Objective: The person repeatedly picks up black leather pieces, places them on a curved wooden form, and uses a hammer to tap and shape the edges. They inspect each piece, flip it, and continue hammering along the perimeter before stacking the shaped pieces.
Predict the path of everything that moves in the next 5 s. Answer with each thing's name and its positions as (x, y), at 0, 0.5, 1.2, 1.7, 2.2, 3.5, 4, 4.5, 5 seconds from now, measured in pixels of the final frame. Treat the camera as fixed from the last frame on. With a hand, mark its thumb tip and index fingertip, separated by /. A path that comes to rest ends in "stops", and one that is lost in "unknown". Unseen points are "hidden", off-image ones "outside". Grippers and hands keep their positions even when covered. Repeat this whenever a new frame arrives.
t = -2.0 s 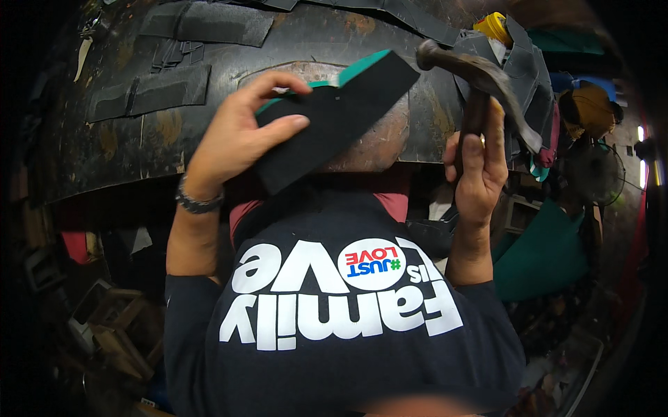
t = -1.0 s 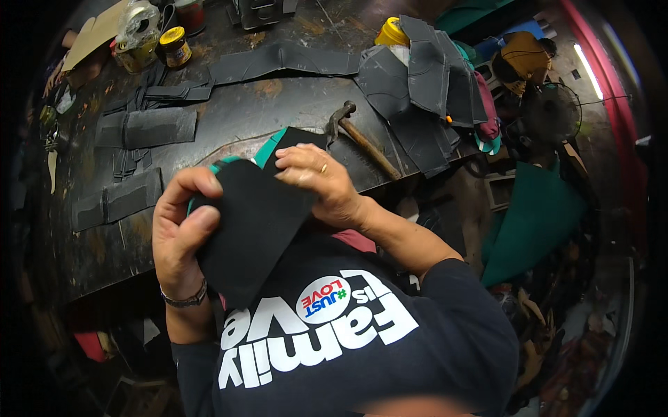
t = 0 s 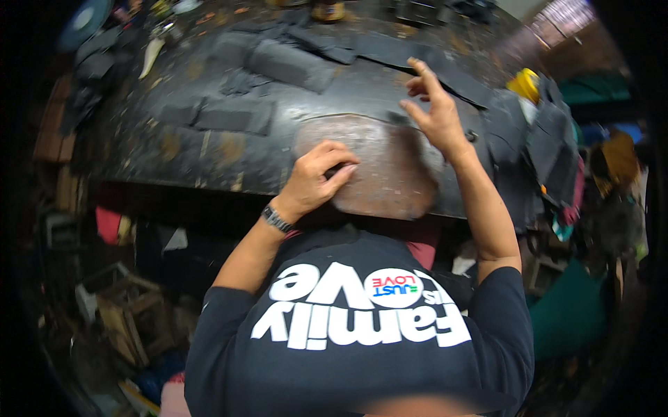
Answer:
dark grey fabric strip with seam: (214, 114) (200, 119) (376, 154) (378, 164) stops
black leather piece with green backing: (417, 60) (417, 60) (417, 60) (417, 60) (426, 48) (378, 196) (381, 178) stops
left hand: (348, 167)/(349, 159) (256, 164)/(257, 154) (310, 144)/(302, 124) (298, 170)/(271, 128) (325, 177)/(327, 151) (352, 184)/(349, 169) (362, 161)/(358, 150) (360, 161)/(353, 153) (360, 162)/(354, 154)
right hand: (404, 104)/(415, 61) (260, 122)/(246, 114) (471, 188)/(462, 160) (434, 106)/(442, 73) (430, 64)/(442, 21) (403, 198)/(414, 178) (409, 170)/(422, 165) stops

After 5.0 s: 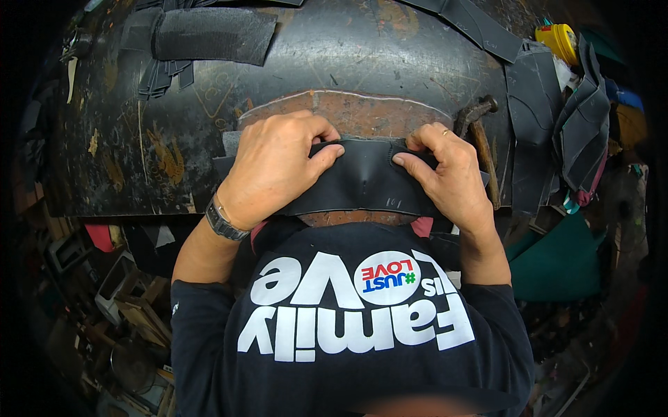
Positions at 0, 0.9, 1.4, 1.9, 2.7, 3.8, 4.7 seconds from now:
dark grey fabric strip with seam: (360, 139) (366, 167) (387, 166) (370, 164) (373, 162) (391, 155) hidden
black leather piece with green backing: (363, 177) (338, 223) (329, 227) (325, 225) (336, 223) (341, 218) (352, 211)
left hand: (334, 152)/(324, 139) (348, 189)/(354, 158) (342, 200)/(362, 173) (338, 199)/(362, 148) (333, 203)/(351, 181) (325, 198)/(349, 176) (342, 198)/(365, 168)
right hand: (401, 158)/(417, 149) (382, 191)/(394, 170) (402, 208)/(406, 192) (395, 193)/(398, 176) (382, 176)/(391, 164) (418, 196)/(419, 140) (420, 170)/(429, 127)

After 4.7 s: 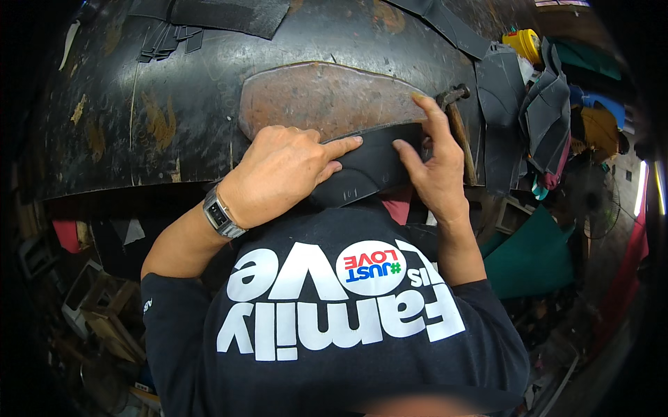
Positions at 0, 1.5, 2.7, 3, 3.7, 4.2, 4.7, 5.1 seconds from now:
dark grey fabric strip with seam: hidden hidden (410, 22) (365, 86) (415, 37) (392, 57) (372, 61) hidden
black leather piece with green backing: (350, 172) (337, 175) (370, 116) (370, 156) (368, 121) (357, 111) (343, 126) (339, 129)
left hand: (335, 166)/(356, 138) (328, 168)/(336, 118) (361, 119)/(343, 80) (351, 147)/(342, 125) (362, 123)/(367, 102) (358, 122)/(360, 99) (302, 51)/(313, 30) (310, 57)/(314, 35)
right hand: (405, 144)/(414, 103) (354, 208)/(354, 148) (416, 74)/(385, 75) (396, 67)/(376, 79) (439, 83)/(394, 85) (385, 141)/(412, 69) (380, 152)/(403, 65) (381, 128)/(408, 40)

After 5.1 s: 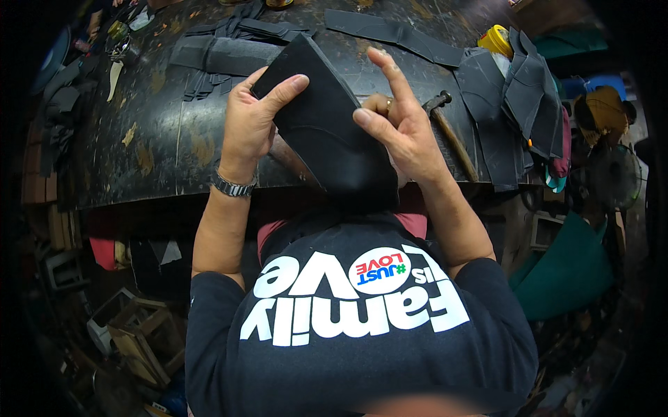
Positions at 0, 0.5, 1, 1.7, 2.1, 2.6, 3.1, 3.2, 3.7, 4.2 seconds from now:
hammer with wooden handle: (450, 133) (450, 133) (450, 133) (450, 133) (450, 133) (450, 133) (450, 133) (450, 133) (453, 115) (399, 153)
dark grey fabric strip with seam: hidden hidden hidden hidden (333, 71) (366, 129) (374, 127) (373, 128) (349, 133) (337, 141)
black leather piece with green backing: (329, 130) (317, 137) (308, 143) (303, 129) (340, 62) (362, 100) (356, 104) (355, 104) (341, 105) (338, 106)
left hand: (299, 83)/(302, 69) (280, 75)/(285, 68) (270, 80)/(272, 78) (255, 92)/(248, 82) (248, 92)/(246, 68) (291, 118)/(290, 105) (323, 151)/(311, 118) (325, 150)/(311, 120) (311, 143)/(307, 110) (304, 140)/(303, 108)
right hand: (358, 125)/(366, 59) (345, 122)/(342, 59) (337, 132)/(333, 65) (355, 165)/(340, 136) (413, 119)/(388, 91) (351, 183)/(346, 137) (446, 142)/(452, 118) (456, 147)/(462, 124) (435, 156)/(438, 117) (404, 177)/(398, 146)

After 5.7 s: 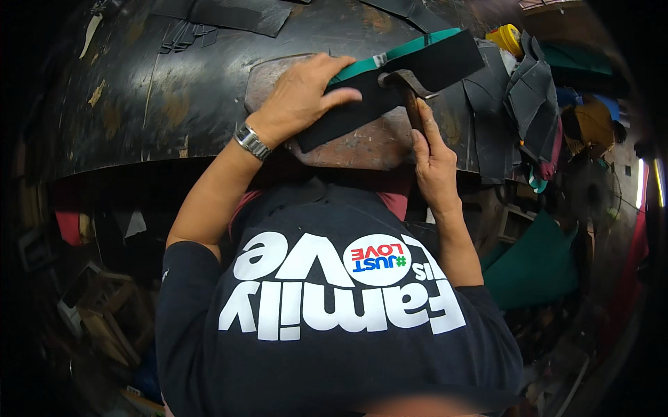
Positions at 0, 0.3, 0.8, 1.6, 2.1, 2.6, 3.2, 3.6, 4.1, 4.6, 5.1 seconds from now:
hammer with wooden handle: (413, 109) (460, 121) (386, 142) (421, 101) (444, 118) (456, 119) stops
dark grey fabric strip with seam: (386, 94) (323, 125) (317, 138) (318, 140) (323, 130) (493, 36) hidden hidden hidden hidden hidden
black leather piece with green backing: (380, 60) (324, 89) (310, 102) (311, 104) (317, 104) (491, 35) (542, 100) stops
dark grey fabric strip with seam: (221, 13) (221, 13) (221, 13) (221, 13) (221, 13) (221, 13) (221, 13) (221, 13) (209, 11) (277, 85) (329, 101)
left hand: (342, 88)/(352, 63) (290, 109)/(304, 83) (257, 132)/(271, 120) (252, 140)/(271, 133) (246, 118)/(266, 112) (275, 84)/(296, 61) (305, 103)/(308, 95) (290, 93)/(293, 84) (226, 54)/(223, 41) (207, 67)/(188, 52) (359, 155)/(367, 105)
right hand: (415, 130)/(423, 97) (444, 170)/(458, 130) (396, 167)/(395, 135) (423, 122)/(431, 94) (443, 139)/(458, 119) (497, 98)/(527, 82) (492, 51)/(521, 36) (295, 41)/(291, 4) (257, 24)/outside (373, 94)/(353, 48) (421, 40)/(427, 18)

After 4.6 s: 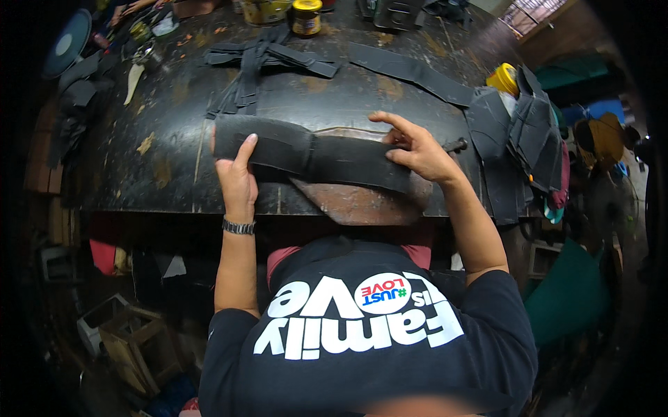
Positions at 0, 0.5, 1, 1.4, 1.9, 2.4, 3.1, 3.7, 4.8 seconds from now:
dark grey fabric strip with seam: (311, 154) (356, 167) (355, 181) (355, 181) (355, 181) (356, 182) (354, 185) (359, 177) hidden
black leather piece with green backing: (417, 73) (417, 73) (406, 75) (411, 82) (480, 65) (498, 90) (514, 90) (506, 81) (426, 152)
left hand: (251, 136)/(232, 121) (383, 212)/(388, 168) (392, 228)/(395, 178) (371, 200)/(373, 172) (263, 168)/(248, 146) (276, 185)/(255, 149) (277, 183)/(265, 152) (335, 171)/(346, 157) (398, 220)/(417, 198)
right hand: (392, 159)/(371, 119) (429, 100)/(431, 78) (427, 81)/(431, 64) (434, 72)/(435, 63) (499, 72)/(502, 61) (524, 79)/(524, 71) (527, 73)/(529, 75) (519, 61)/(519, 61) (453, 159)/(455, 147)

